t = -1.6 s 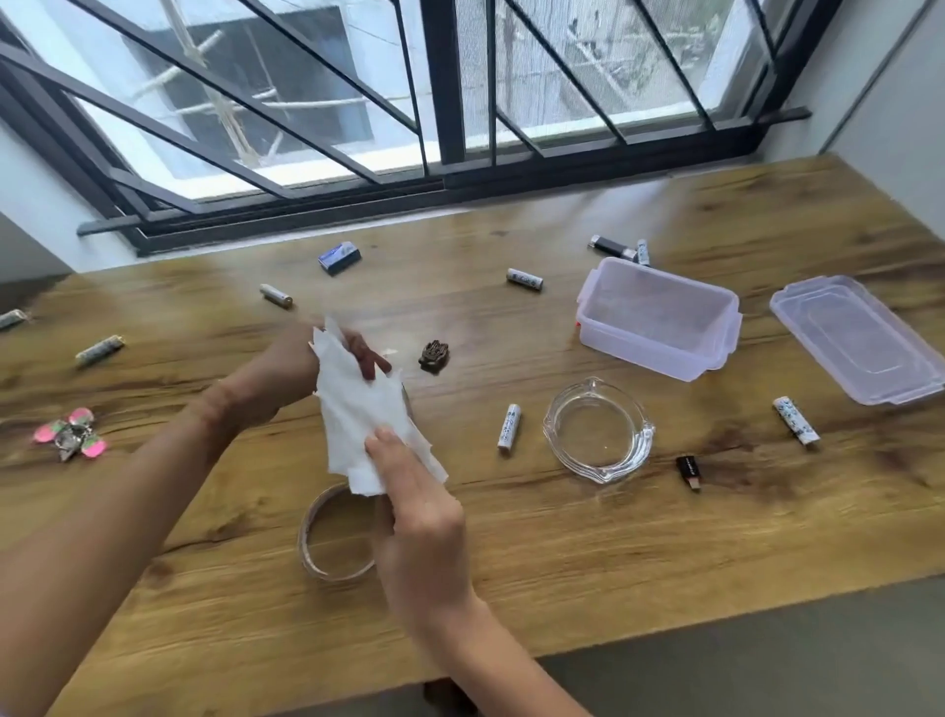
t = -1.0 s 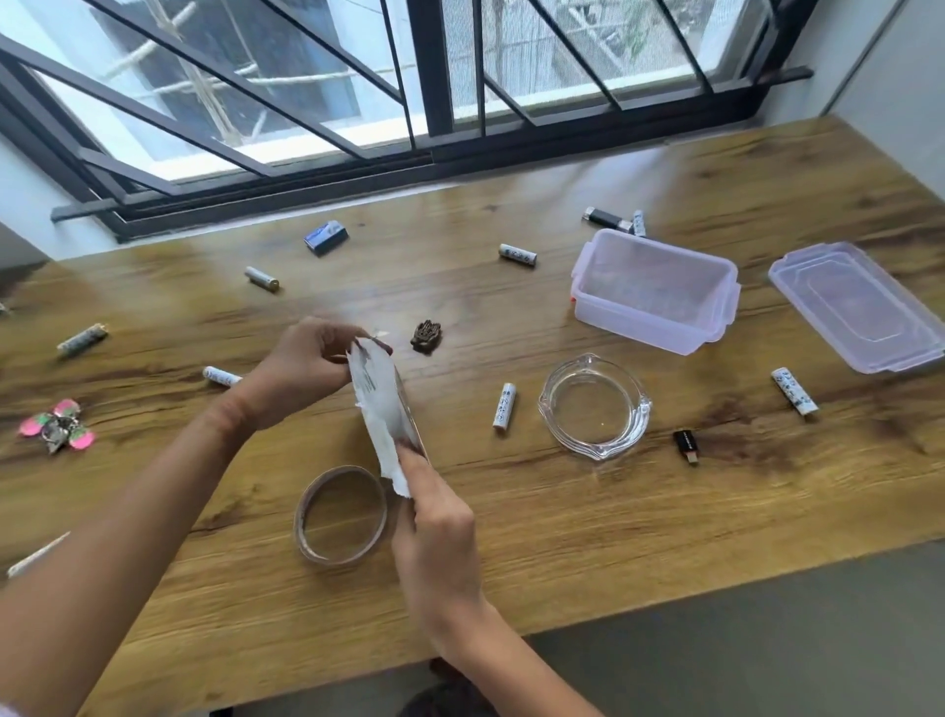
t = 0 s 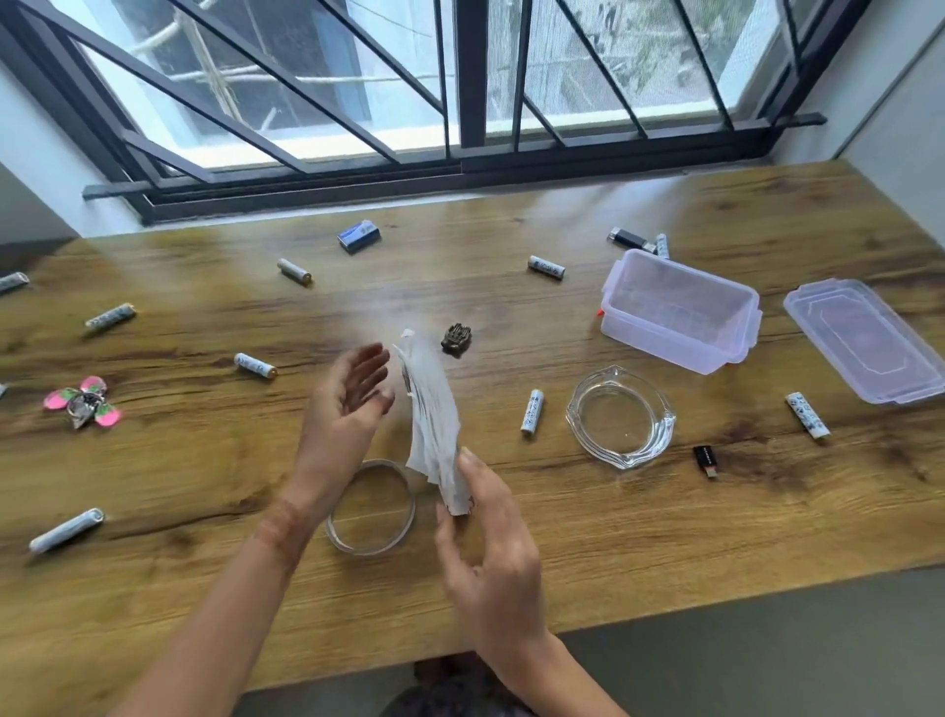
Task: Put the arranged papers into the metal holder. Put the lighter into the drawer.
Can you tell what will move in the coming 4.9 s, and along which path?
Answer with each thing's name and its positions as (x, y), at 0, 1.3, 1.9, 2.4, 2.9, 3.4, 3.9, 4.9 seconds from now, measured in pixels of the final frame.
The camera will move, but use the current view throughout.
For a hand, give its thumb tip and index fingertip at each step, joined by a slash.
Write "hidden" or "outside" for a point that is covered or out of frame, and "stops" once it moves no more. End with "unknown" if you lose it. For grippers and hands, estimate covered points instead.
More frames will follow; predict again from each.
white paper napkins: (431, 414) (623, 273) (902, 161) (897, 168) (883, 179) (941, 134) (939, 148) (939, 148)
metal smiley napkin holder: (428, 441) (585, 277) (847, 173) (841, 176) (828, 184) (889, 164) (883, 171) (883, 171)
black lighter-like stick with silver ends: (629, 239) (629, 239) (629, 239) (629, 239) (629, 239) (629, 239) (629, 239) (634, 210)
left hand: (391, 390)/(388, 343) (617, 349)/(622, 279) outside (927, 183)/(931, 165) (890, 198)/(885, 190) (903, 191)/(888, 145) (727, 237)/(723, 184) (617, 312)/(618, 277)
right hand: (442, 504)/(467, 449) (599, 346)/(627, 306) (929, 192)/(932, 177) (897, 194)/(901, 190) (886, 198)/(889, 195) (939, 152)/outside (735, 229)/(739, 204) (653, 218)/(645, 203)

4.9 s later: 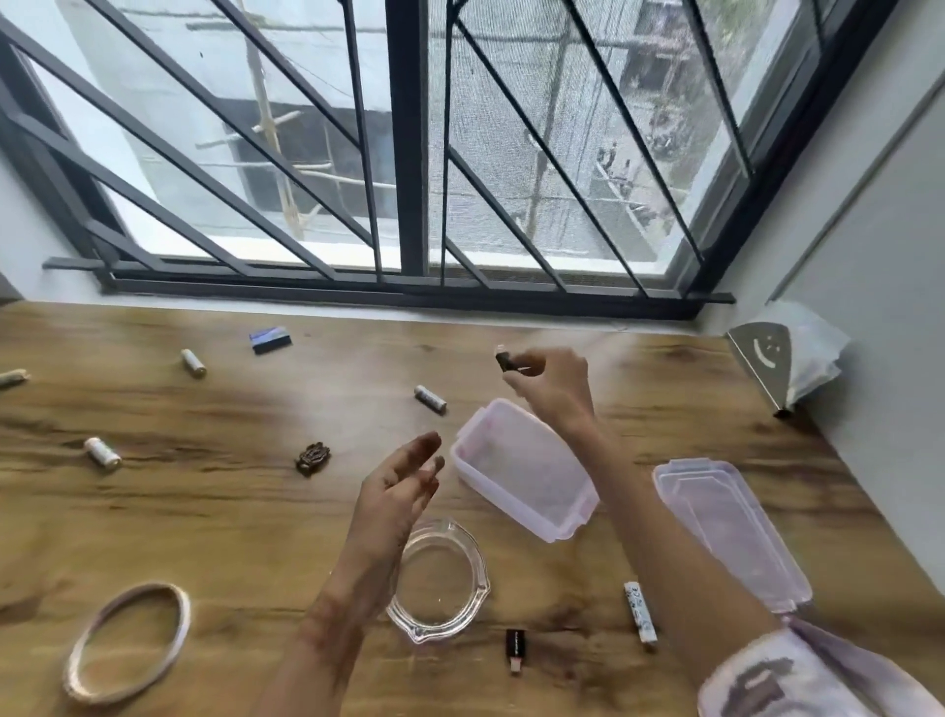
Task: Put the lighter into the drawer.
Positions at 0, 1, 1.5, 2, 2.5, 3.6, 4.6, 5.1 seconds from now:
black lighter-like stick with silver ends: (508, 362) (381, 606) outside outside outside outside outside outside
small black USB adapter: (515, 648) (520, 645) outside outside outside outside outside hidden
left hand: (432, 468)/(441, 432) (369, 585)/(399, 568) outside outside outside outside outside unknown
right hand: (509, 375)/(508, 360) (497, 637)/(512, 613) outside outside outside outside outside outside

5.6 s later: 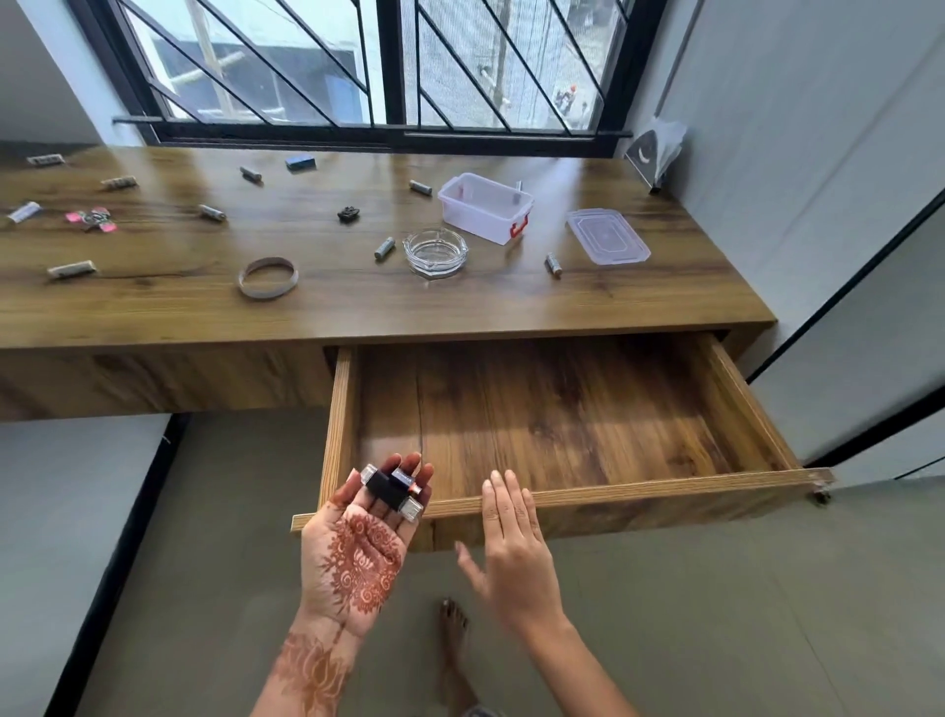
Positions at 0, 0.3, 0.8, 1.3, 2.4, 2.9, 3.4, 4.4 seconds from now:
black lighter-like stick with silver ends: (388, 489) (385, 480) (405, 433) (417, 438) (409, 436) (409, 436) (409, 436) hidden
small black USB adapter: (406, 480) (401, 472) (416, 428) (433, 447) (425, 444) (425, 444) (425, 444) hidden
wooden drawer: (569, 510) (563, 502) (563, 502) (563, 502) (563, 502) (564, 506) (558, 478) (532, 355)
left hand: (375, 475)/(416, 455) (376, 454)/(407, 447) (414, 429)/(424, 419) (432, 435)/(417, 436) (409, 447)/(408, 440) (415, 552)/(388, 492) (394, 566)/(385, 475) (403, 390)/(394, 305)
right hand: (459, 543)/(487, 490) (446, 511)/(479, 478) (416, 428)/(420, 425) (435, 437)/(438, 430) (444, 438)/(446, 421) (448, 542)/(489, 481) (442, 557)/(487, 461) (470, 382)/(487, 300)

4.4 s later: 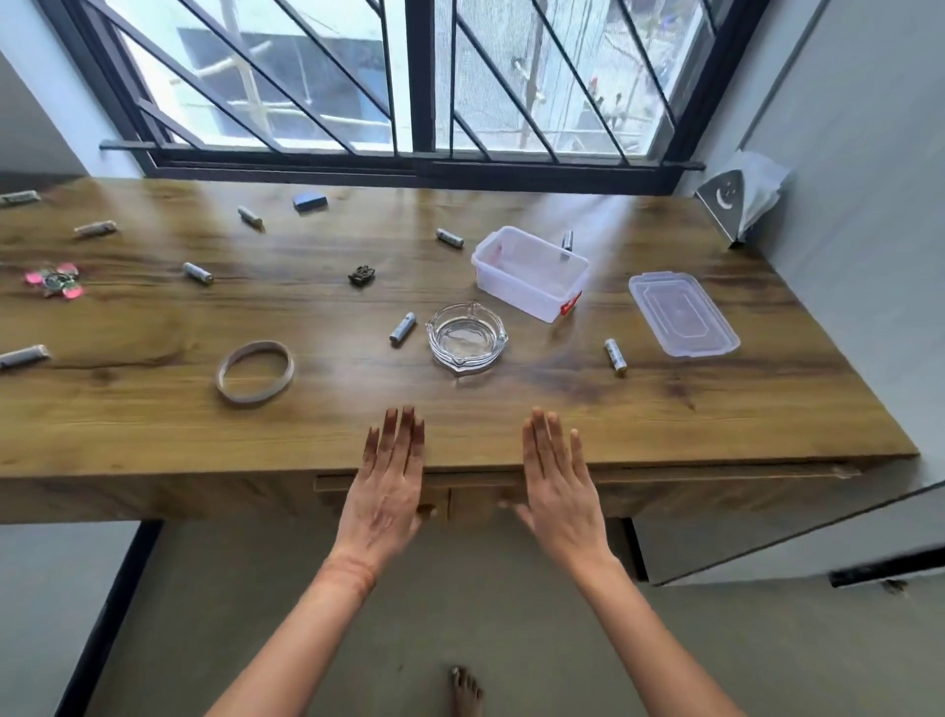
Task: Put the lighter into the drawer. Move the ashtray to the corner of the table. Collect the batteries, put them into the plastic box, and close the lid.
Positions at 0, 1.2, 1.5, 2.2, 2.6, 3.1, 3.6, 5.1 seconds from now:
glass ashtray: (467, 337) (467, 337) (467, 337) (474, 276) (560, 190) (689, 168) (688, 195) (679, 204)
left hand: (419, 520)/(412, 418) (461, 428)/(408, 390) (448, 341)/(427, 334) (431, 241)/(470, 256) (534, 139)/(549, 185) (670, 130)/(701, 144) (671, 162)/(700, 175) (483, 216)/(496, 244)
right hand: (504, 513)/(533, 418) (488, 438)/(525, 388) (507, 326)/(520, 322) (511, 276)/(507, 260) (597, 200)/(600, 184) (706, 179)/(699, 163) (693, 203)/(698, 196) (568, 287)/(590, 259)

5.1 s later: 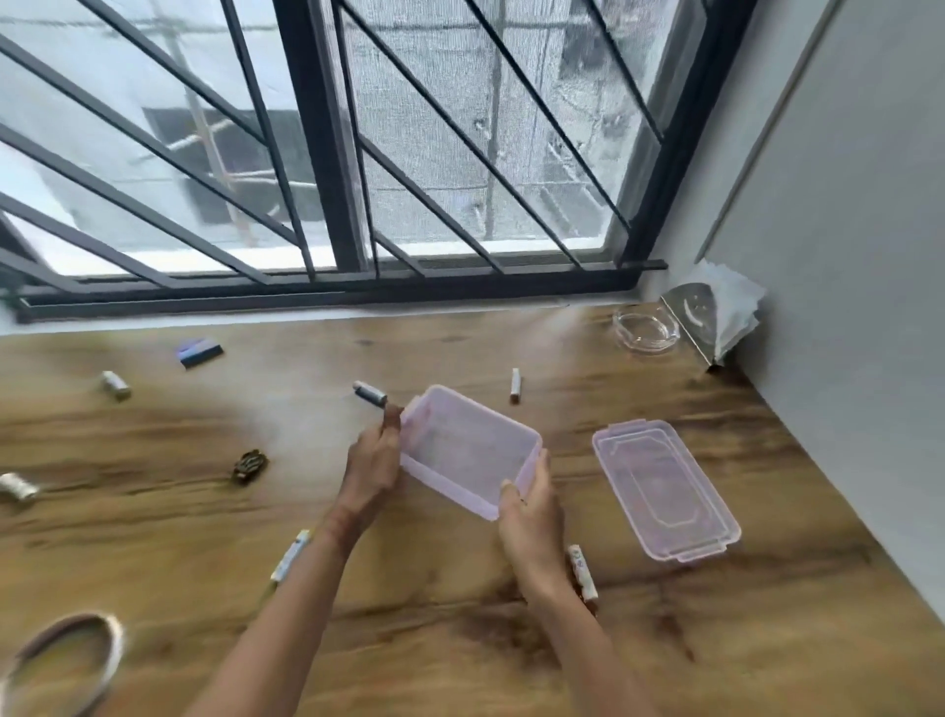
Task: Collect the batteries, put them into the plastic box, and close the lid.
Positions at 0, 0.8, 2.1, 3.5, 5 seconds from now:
translucent plastic box: (470, 451) (426, 550) (430, 554) (439, 559) (450, 545)
white AA battery: (582, 574) (582, 574) (360, 564) (349, 570) (349, 570)
white AA battery: (371, 393) (371, 393) (371, 393) (359, 386) (387, 565)
left hand: (392, 397)/(418, 417) (335, 578)/(336, 550) (343, 576)/(347, 581) (345, 580)/(341, 572) (336, 588)/(324, 538)
right hand: (509, 483)/(537, 434) (494, 556)/(504, 501) (368, 541)/(375, 559) (361, 380)/(367, 382) (394, 531)/(385, 506)

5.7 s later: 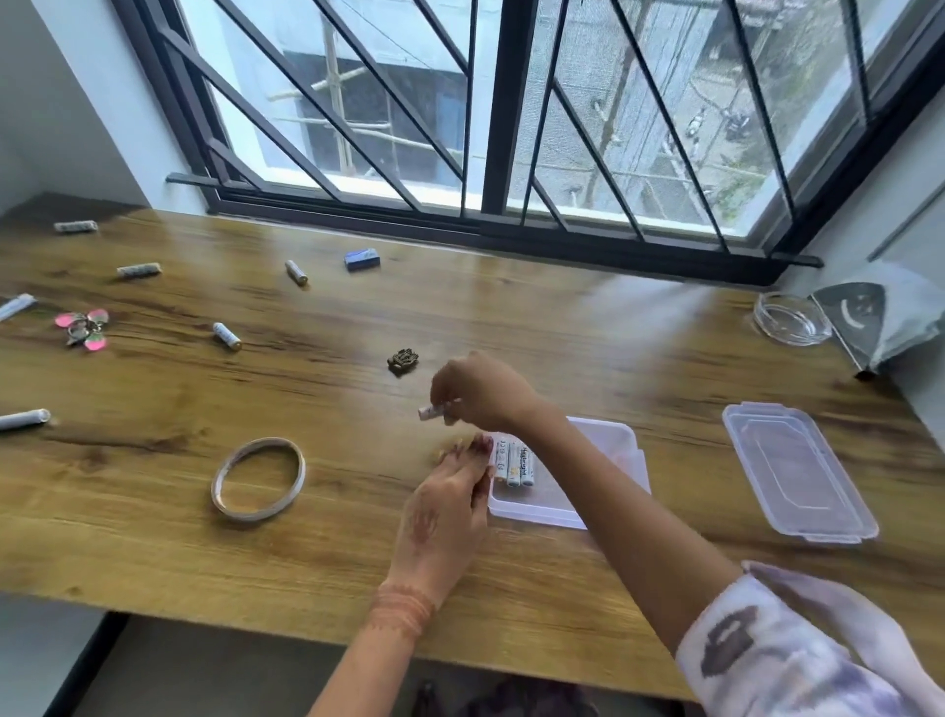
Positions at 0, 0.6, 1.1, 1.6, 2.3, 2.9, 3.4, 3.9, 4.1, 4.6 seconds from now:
white AA battery: (434, 411) (548, 464) (543, 462) (539, 461) (539, 461) (539, 461) (539, 461) (539, 461) (539, 461) hidden
white AA battery: (226, 336) (226, 336) (226, 336) (226, 336) (218, 326) (242, 294) (262, 269) (319, 342) (391, 383) (577, 435)
white AA battery: (295, 272) (295, 272) (295, 272) (295, 272) (295, 272) (286, 259) (275, 267) (317, 349) (385, 385) (558, 435)
white AA battery: (24, 420) (24, 420) (24, 420) (24, 420) (36, 407) (33, 346) (31, 299) (270, 367) (352, 397) (507, 432)
white AA battery: (15, 306) (15, 306) (15, 306) (15, 306) (15, 306) (13, 298) (37, 293) (288, 366) (370, 397) (517, 438)
left hand: (483, 475)/(487, 435) (487, 473)/(487, 429) (475, 470)/(470, 421) (243, 413)/(233, 391) (45, 409)/(40, 402) (4, 295)/outside (39, 296)/(33, 295) (289, 349)/(285, 350) (373, 378)/(368, 377) (528, 421)/(520, 418)
right hand: (448, 412)/(436, 406) (540, 467)/(553, 477) (558, 427)/(545, 433) (333, 343)/(336, 347) (220, 320)/(231, 333) (280, 256)/(285, 256) (259, 262)/(264, 264) (307, 330)/(299, 327) (375, 378)/(364, 370) (544, 463)/(552, 438)

